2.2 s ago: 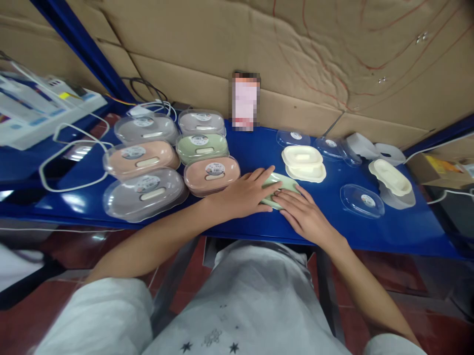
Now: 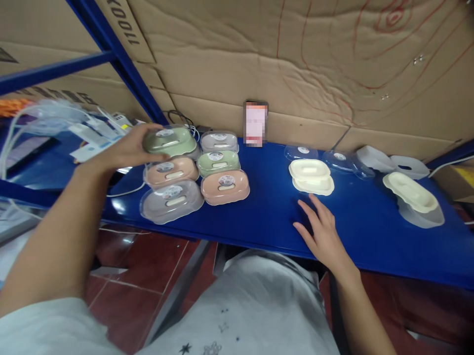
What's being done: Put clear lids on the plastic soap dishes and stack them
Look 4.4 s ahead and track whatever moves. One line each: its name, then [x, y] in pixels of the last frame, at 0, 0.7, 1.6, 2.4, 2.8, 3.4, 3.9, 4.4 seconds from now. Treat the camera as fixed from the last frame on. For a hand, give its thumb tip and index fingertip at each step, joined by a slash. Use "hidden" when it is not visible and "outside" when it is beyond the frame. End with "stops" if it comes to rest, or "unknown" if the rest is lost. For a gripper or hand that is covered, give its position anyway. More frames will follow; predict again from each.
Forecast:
cream soap dish base: [310, 170] [308, 171] [300, 189] hidden hidden hidden hidden hidden
grey soap dish insert: [374, 159] [374, 159] [372, 156] [300, 204] [302, 207] [300, 206] [297, 208] [297, 210]
clear plastic lid: [360, 167] [360, 167] [360, 167] [360, 167] [360, 167] [322, 184] [297, 201] [299, 204]
left hand: [172, 158]/[163, 126] [289, 219]/[304, 206] [291, 206]/[296, 207] [290, 222]/[299, 202] [290, 222]/[296, 204] [287, 220]/[302, 175] [288, 223]/[305, 180] [287, 222]/[305, 190]
right hand: [297, 224]/[298, 201] [314, 183]/[308, 173] [373, 164]/[377, 155] [298, 224]/[288, 204] [330, 193]/[323, 180] [343, 197]/[338, 181] [308, 224]/[301, 205] [305, 227]/[301, 206]

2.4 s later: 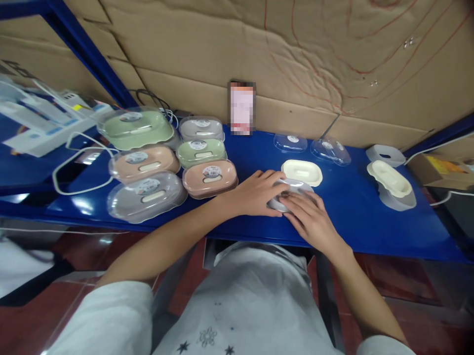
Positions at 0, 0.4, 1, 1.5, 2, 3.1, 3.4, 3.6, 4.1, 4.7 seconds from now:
grey soap dish insert: [290, 194] [291, 198] [289, 196] [286, 199] [286, 201] [195, 132] [201, 131] stops
clear plastic lid: [333, 150] [333, 150] [311, 174] [287, 192] [288, 194] [194, 125] [200, 123] stops
cream soap dish base: [301, 173] [301, 173] [301, 173] [301, 173] [301, 173] [301, 173] [301, 173] [301, 173] [285, 181] [283, 177]
grey soap dish insert: [398, 199] [398, 199] [398, 199] [398, 199] [398, 199] [398, 199] [398, 199] [398, 199] [398, 199] [368, 185]
cream soap dish base: [390, 177] [390, 177] [390, 177] [390, 177] [390, 177] [390, 177] [390, 177] [390, 177] [386, 173] [323, 172]
left hand: [280, 213]/[288, 192] [280, 213]/[285, 194] [276, 211]/[291, 165] [277, 213]/[294, 170] [277, 213]/[294, 180] [289, 215]/[307, 220] [290, 204]/[302, 194] [289, 204]/[298, 183] [274, 191]/[274, 188] [274, 188]/[273, 186]
right hand: [287, 214]/[278, 195] [319, 182]/[311, 169] [331, 186]/[327, 170] [297, 214]/[291, 195] [294, 217]/[291, 196] [206, 148]/[197, 121] [278, 144]/[272, 137] [312, 154]/[313, 144] [386, 172]/[393, 170] [350, 187]/[369, 176]

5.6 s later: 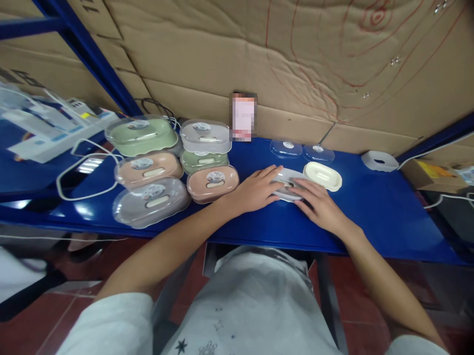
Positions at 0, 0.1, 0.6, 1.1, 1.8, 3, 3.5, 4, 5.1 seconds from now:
grey soap dish insert: [289, 184] [289, 183] [285, 183] [278, 177] [279, 180] [148, 165] stops
clear plastic lid: [286, 149] [286, 149] [286, 149] [289, 155] [280, 172] [146, 158] stops
cream soap dish base: [323, 176] [323, 176] [323, 176] [323, 176] [323, 176] [317, 176] [313, 178] [292, 181] hidden
grey soap dish insert: [380, 161] [380, 161] [380, 161] [380, 161] [380, 161] [380, 161] [381, 163] hidden [294, 179]
left hand: [278, 197]/[284, 185] [279, 194]/[283, 183] [280, 195]/[284, 185] [270, 190]/[273, 158] [275, 190]/[275, 163] [169, 189]/[137, 148] [300, 196]/[305, 187] [280, 190]/[287, 168] [285, 190]/[290, 172]
right hand: [297, 203]/[287, 190] [296, 200]/[287, 185] [296, 155]/[292, 142] [292, 163]/[287, 153] [284, 192]/[278, 172] [315, 170]/[312, 168] [360, 163]/[368, 155] unknown

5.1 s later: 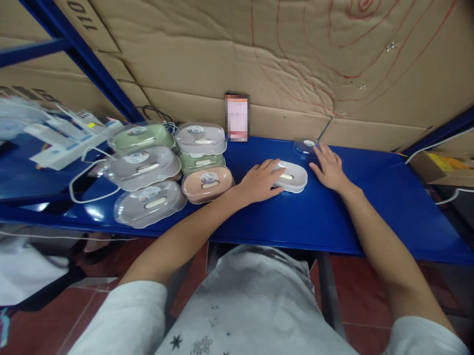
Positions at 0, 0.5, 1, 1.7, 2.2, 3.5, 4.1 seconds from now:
grey soap dish insert: [289, 177] [285, 173] [287, 174] [311, 171] [290, 175] [286, 167] [284, 167]
clear plastic lid: [307, 148] [291, 148] [279, 150] [268, 155] [286, 169] [287, 162] [285, 162]
left hand: [281, 188]/[285, 170] [278, 186]/[277, 151] [284, 189]/[280, 158] [276, 168]/[271, 158] [283, 178]/[291, 169] [283, 176]/[284, 163] [283, 174]/[285, 163]
right hand: [309, 163]/[308, 149] [307, 163]/[299, 156] [302, 169]/[291, 154] [314, 178]/[311, 168] [296, 186]/[294, 159] [295, 179]/[296, 153] [293, 179]/[293, 155]

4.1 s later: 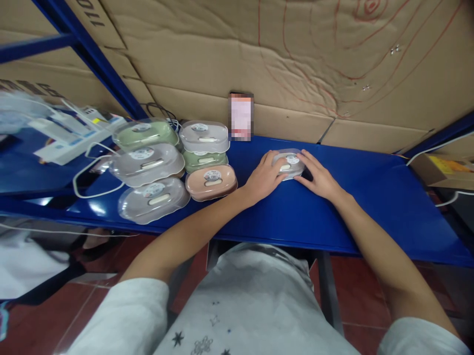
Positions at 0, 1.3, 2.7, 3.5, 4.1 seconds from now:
grey soap dish insert: [148, 165] [147, 164] [269, 199] [272, 197] [279, 195]
clear plastic lid: [145, 158] [142, 156] [267, 195] [279, 151] [273, 152]
grey soap dish insert: [286, 167] [225, 170] [292, 175] [313, 159] [313, 159]
clear plastic lid: [288, 161] [228, 164] [294, 169] [315, 154] [336, 155]
left hand: [285, 173]/[287, 163] [148, 178]/[125, 143] [259, 214]/[260, 188] [278, 162]/[274, 148] [279, 209]/[283, 202]
right hand: [295, 179]/[296, 155] [241, 189]/[239, 150] [297, 185]/[302, 164] [318, 166]/[320, 156] [311, 170]/[311, 158]

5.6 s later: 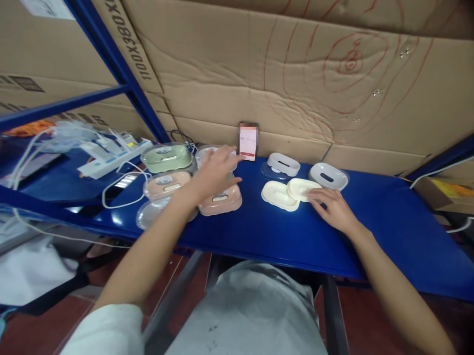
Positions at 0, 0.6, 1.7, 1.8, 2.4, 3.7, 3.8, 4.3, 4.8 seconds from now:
cream soap dish base: hidden hidden hidden hidden [289, 230] [340, 208] stops
grey soap dish insert: [215, 159] [237, 179] [288, 223] [289, 222] [304, 200] [324, 173] stops
clear plastic lid: [213, 153] [237, 173] [295, 168] [292, 169] [292, 169] [292, 169] [292, 169] [292, 169] hidden
pink soap dish: [221, 201] [221, 201] [221, 201] [221, 201] [221, 201] [237, 206] [251, 211] [266, 226] [280, 220]
clear plastic lid: [221, 195] [221, 195] [221, 195] [221, 195] [221, 195] [239, 201] [252, 205] [271, 178] [292, 164]
left hand: [240, 177]/[246, 160] [239, 179]/[239, 168] [298, 180]/[300, 172] [293, 186]/[298, 178] [284, 249]/[287, 235] [235, 215]/[241, 205] [249, 219]/[256, 209] [278, 181]/[279, 172] [287, 172]/[293, 165]
right hand: [312, 200]/[305, 196] [292, 214]/[287, 192] [293, 243]/[290, 224] [295, 241]/[291, 224] [308, 221]/[303, 208] [340, 225]/[337, 212] [322, 225]/[320, 206] [275, 244]/[269, 235] [285, 236]/[283, 228]

